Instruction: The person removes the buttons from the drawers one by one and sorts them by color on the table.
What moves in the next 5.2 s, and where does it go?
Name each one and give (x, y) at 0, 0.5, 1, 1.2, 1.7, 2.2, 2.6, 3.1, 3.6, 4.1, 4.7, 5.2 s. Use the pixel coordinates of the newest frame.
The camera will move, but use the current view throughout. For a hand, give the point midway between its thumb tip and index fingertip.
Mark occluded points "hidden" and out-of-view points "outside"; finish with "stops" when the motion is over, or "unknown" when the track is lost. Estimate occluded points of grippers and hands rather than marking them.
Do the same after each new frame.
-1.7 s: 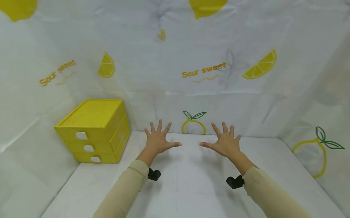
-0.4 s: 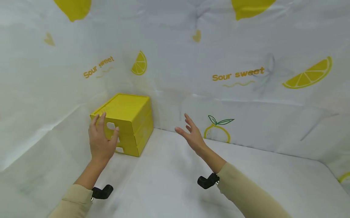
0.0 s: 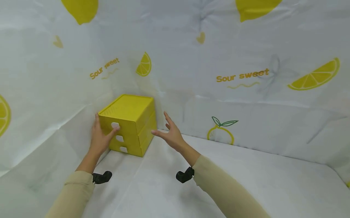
yellow three-drawer cabinet: (129, 124) (128, 124) (128, 124) (129, 125) (138, 129) (154, 133) (171, 135) (194, 138) (219, 142) (235, 143) (235, 142) (238, 144)
yellow drawer with white handle: (118, 126) (117, 126) (119, 127) (122, 129) (133, 134) (149, 138) (168, 140) (192, 144) (218, 149) (233, 150) stops
yellow drawer with white handle: (122, 139) (122, 139) (123, 139) (125, 141) (136, 147) (152, 152) (170, 154) (192, 158) (218, 162) (232, 162) (232, 162) (237, 163)
left hand: (110, 120) (109, 121) (113, 123) (114, 126) (125, 131) (140, 134) (155, 134) (174, 137) (198, 140) (212, 141) stops
right hand: (162, 121) (146, 124) (144, 124) (147, 125) (160, 129) (177, 135) (195, 138) (220, 142) (246, 146) (261, 149) (261, 149) (272, 146)

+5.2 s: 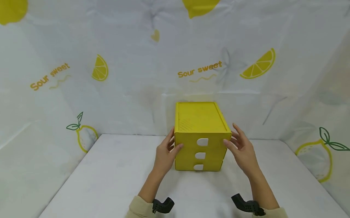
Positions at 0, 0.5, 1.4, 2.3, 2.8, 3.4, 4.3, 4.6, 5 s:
yellow three-drawer cabinet: (201, 136) (204, 129) stops
yellow drawer with white handle: (202, 140) (202, 140) (202, 140) (206, 148) (208, 156) (208, 161) stops
left hand: (182, 136) (180, 129) stops
right hand: (233, 132) (232, 136) (208, 142) (213, 157) (215, 170) (218, 184) (223, 151) (215, 155) (216, 161)

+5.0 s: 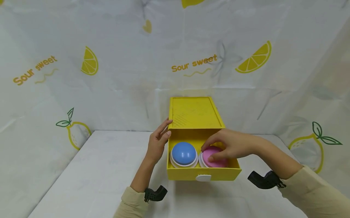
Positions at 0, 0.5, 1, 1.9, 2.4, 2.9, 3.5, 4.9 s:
pink button with white base: (213, 157) (214, 158) (212, 158) (214, 157) (222, 139) (230, 141) (235, 143) (235, 149)
right hand: (210, 158) (214, 158) (210, 160) (211, 155) (223, 128) unknown

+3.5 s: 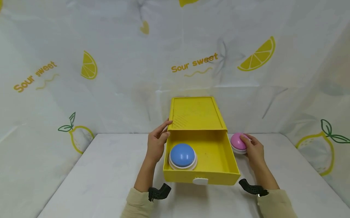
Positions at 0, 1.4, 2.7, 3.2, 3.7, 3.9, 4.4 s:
pink button with white base: (240, 144) (240, 150) (234, 138) stops
right hand: (249, 134) (246, 150) (240, 135) (240, 123) (212, 137) (197, 144) (185, 150)

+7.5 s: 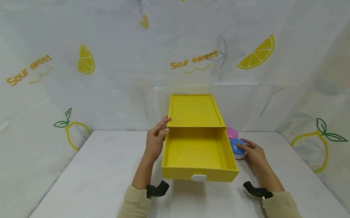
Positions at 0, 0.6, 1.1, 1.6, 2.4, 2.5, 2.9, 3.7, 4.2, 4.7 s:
yellow drawer with white handle: (199, 155) (199, 155) (199, 155) (199, 155) (198, 154) (199, 154) (199, 151) (199, 148) (198, 145) (197, 139)
right hand: (245, 142) (244, 144) (243, 145) (242, 134) (207, 173) (208, 173) (208, 167) (209, 167) (207, 159) (206, 146)

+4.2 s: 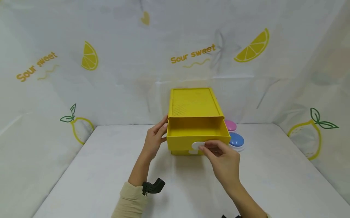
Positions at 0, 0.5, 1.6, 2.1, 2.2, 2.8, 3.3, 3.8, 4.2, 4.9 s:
yellow drawer with white handle: (198, 136) (197, 130) (196, 125) stops
yellow drawer with white handle: (189, 151) (189, 151) (189, 151) (193, 137) (193, 137) (194, 140) (195, 143) (197, 145) (197, 146) (196, 148)
right hand: (206, 147) (205, 136) (204, 139) (201, 141) (201, 141) (202, 145) (203, 151) (205, 156) (205, 159) (205, 159)

